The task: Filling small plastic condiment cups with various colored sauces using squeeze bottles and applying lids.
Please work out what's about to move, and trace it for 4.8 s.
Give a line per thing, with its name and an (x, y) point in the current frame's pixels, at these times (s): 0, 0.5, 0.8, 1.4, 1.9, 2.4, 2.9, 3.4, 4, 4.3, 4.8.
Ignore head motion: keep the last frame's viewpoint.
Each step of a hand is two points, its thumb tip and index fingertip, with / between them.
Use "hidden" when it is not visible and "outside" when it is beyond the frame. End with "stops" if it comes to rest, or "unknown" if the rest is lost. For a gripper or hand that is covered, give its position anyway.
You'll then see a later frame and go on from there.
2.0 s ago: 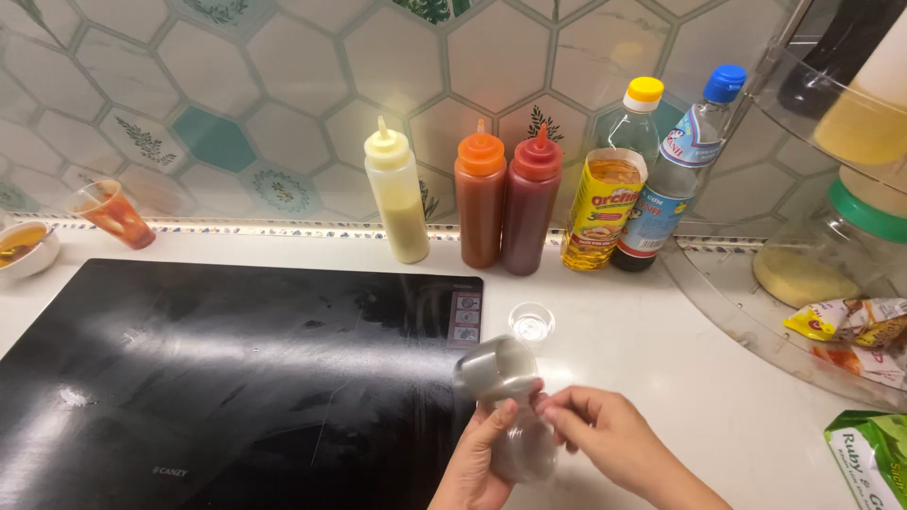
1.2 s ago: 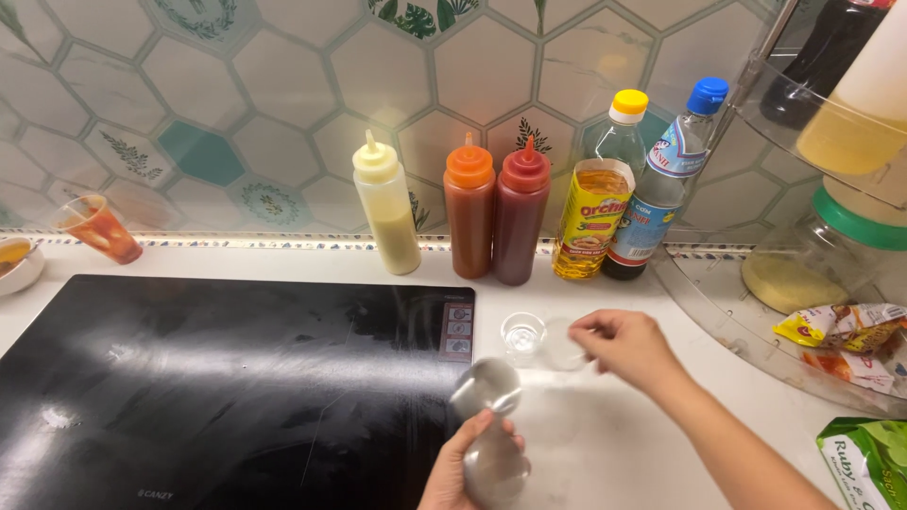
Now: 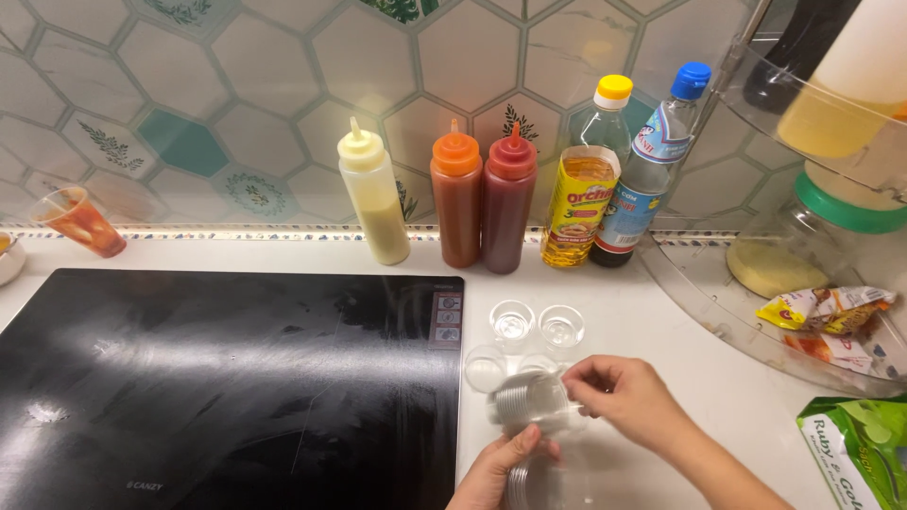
stack of clear plastic condiment cups: (529, 428) (495, 408) (511, 411) (547, 412) (521, 409) (536, 419) (423, 420) (457, 419) (524, 432) (509, 426) (476, 413)
clear condiment cup with hinged lid: (553, 397) (616, 328) stops
clear condiment cup with hinged lid: hidden hidden hidden (591, 374) (664, 324) stops
clear condiment cup with hinged lid: hidden hidden hidden hidden hidden hidden (546, 405) (513, 395) (514, 398) stops
clear condiment cup with hinged lid: hidden hidden hidden hidden hidden hidden hidden hidden (550, 403) (565, 398) (592, 382)
left hand: (532, 426)/(549, 432) (495, 400)/(506, 397) (511, 406)/(522, 404) (551, 409)/(565, 409) (520, 404)/(531, 405) (538, 411)/(548, 417) (425, 399)/(440, 420) (458, 405)/(475, 420) (527, 411)/(542, 426) (512, 410)/(529, 426) (485, 402)/(496, 421)
right hand: (569, 384)/(566, 385) (625, 320)/(625, 319) (618, 313)/(634, 300) (604, 362)/(590, 355) (672, 312)/(676, 308) (567, 366)/(568, 348) (555, 394)/(556, 390) (534, 393)/(542, 377) (563, 383)/(557, 374) (580, 380)/(567, 367) (601, 370)/(586, 356)

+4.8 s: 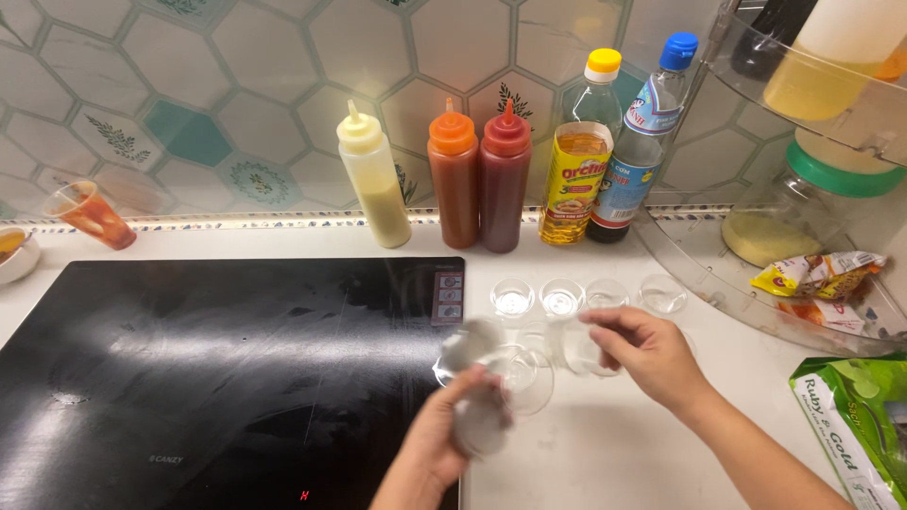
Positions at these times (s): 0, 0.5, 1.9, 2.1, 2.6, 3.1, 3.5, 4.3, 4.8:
stack of clear plastic condiment cups: (475, 380) (457, 378) (513, 377) (526, 383) (603, 384) (558, 361) (575, 374) (617, 364) (615, 390)
clear condiment cup with hinged lid: (584, 347) (600, 360) (569, 384) stops
clear condiment cup with hinged lid: hidden hidden hidden hidden (626, 353) (695, 390) (678, 396) stops
left hand: (483, 369)/(495, 387) (460, 360)/(468, 367) (515, 353)/(522, 370) (529, 358)/(537, 377) (596, 355)/(616, 396) (558, 335)/(566, 359) (573, 350)/(578, 370) (616, 338)/(627, 370) (610, 360)/(621, 394)
right hand: (594, 337)/(580, 325) (611, 369)/(600, 361) (628, 377)/(630, 373) (623, 376)/(630, 367) (627, 343)/(627, 339) (680, 369)/(674, 361) (662, 362)/(665, 341) (740, 337)/(734, 328) (723, 348)/(726, 324)

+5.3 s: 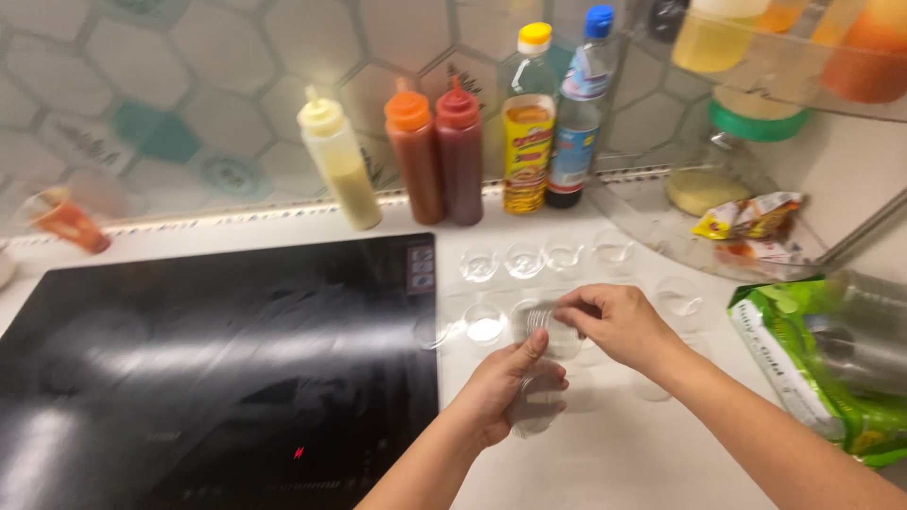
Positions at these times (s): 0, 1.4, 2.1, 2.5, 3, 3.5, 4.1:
stack of clear plastic condiment cups: (539, 354) (510, 340) (467, 312) (480, 329) (572, 309) (754, 282) (779, 267)
clear condiment cup with hinged lid: (560, 326) (532, 332) (574, 398) (580, 433) (579, 448) hidden hidden
left hand: (539, 328)/(557, 355) (506, 327)/(520, 334) (465, 306)/(478, 317) (477, 313)/(495, 323) (564, 292)/(578, 311) (748, 282)/(750, 296) (785, 285)/(737, 273)
right hand: (564, 314)/(563, 311) (548, 319)/(539, 330) (576, 389)/(575, 367) (580, 432)/(578, 398) (623, 351)/(616, 347) (795, 267)/(781, 264) (774, 260)/(782, 243)

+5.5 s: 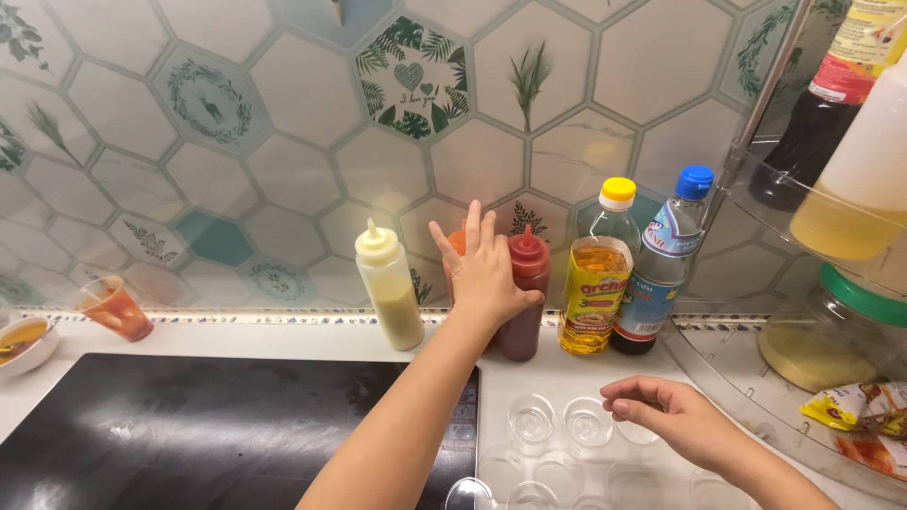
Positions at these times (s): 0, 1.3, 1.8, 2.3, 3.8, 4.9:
orange sauce squeeze bottle: (456, 262) (523, 406) (557, 315) (544, 332) (573, 322) (576, 326)
left hand: (535, 307)/(493, 241) (522, 474)/(526, 421) (554, 404)/(539, 310) (553, 403)/(536, 344) (570, 396)/(548, 338) (569, 396)/(551, 334)
right hand: (618, 407)/(606, 395) (544, 345)/(505, 374) (530, 367)/(551, 287) (527, 371)/(531, 315) (561, 351)/(567, 303) (562, 350)/(569, 305)

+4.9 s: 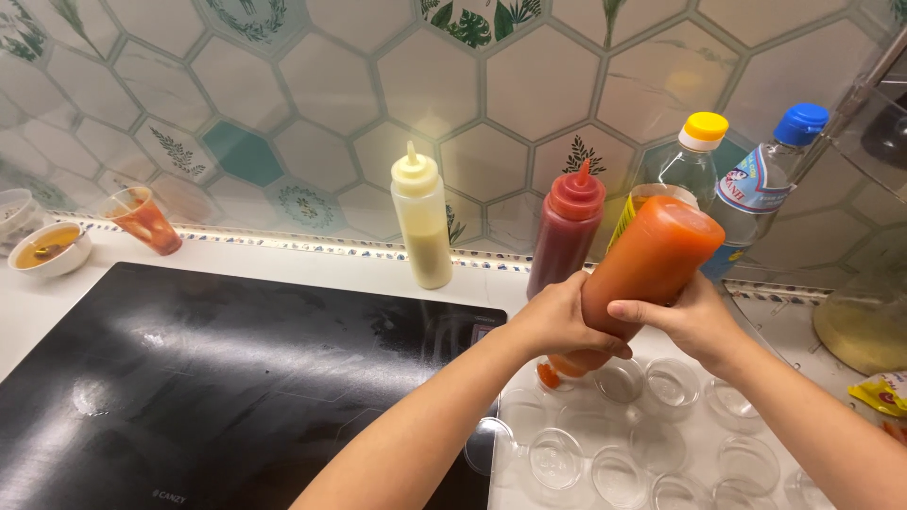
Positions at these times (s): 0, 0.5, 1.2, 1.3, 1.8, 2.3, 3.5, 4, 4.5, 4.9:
orange sauce squeeze bottle: (636, 280) (696, 259) (719, 295) (719, 294) (717, 299) (726, 298) (790, 307) (796, 302) (846, 286) (887, 302)
left hand: (621, 354)/(603, 286) (672, 349)/(640, 272) (692, 377)/(667, 300) (694, 379)/(669, 303) (699, 383)/(674, 305) (704, 379)/(674, 302) (760, 379)/(744, 308) (762, 376)/(742, 305) (799, 366)/(779, 286) (846, 388)/(819, 305)
right hand: (619, 305)/(629, 257) (678, 290)/(690, 229) (698, 328)/(713, 277) (701, 328)/(713, 279) (703, 325)/(712, 273) (709, 326)/(717, 278) (767, 335)/(783, 283) (769, 334)/(786, 283) (806, 324)/(829, 274) (844, 342)/(873, 289)

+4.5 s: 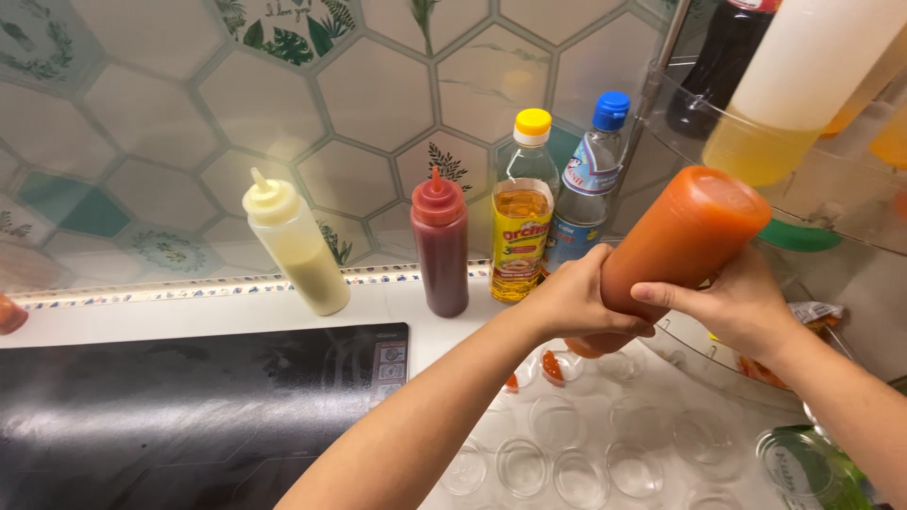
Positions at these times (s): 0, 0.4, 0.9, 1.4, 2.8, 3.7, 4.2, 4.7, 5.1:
orange sauce squeeze bottle: (670, 254) (702, 262) (705, 276) (695, 275) (826, 374) (825, 367) (873, 352) (749, 406) (751, 412)
left hand: (643, 332)/(627, 261) (681, 344)/(660, 272) (678, 349)/(664, 270) (673, 344)/(657, 276) (790, 462)/(771, 364) (791, 451)/(772, 361) (822, 454)/(800, 349) outside/(698, 397) (714, 505)/(690, 401)
right hand: (644, 294)/(660, 244) (675, 304)/(693, 252) (673, 320)/(689, 277) (665, 322)/(685, 274) (793, 423)/(806, 368) (796, 407)/(814, 348) (828, 402)/(850, 343) (725, 454)/(738, 387) (719, 465)/(734, 403)

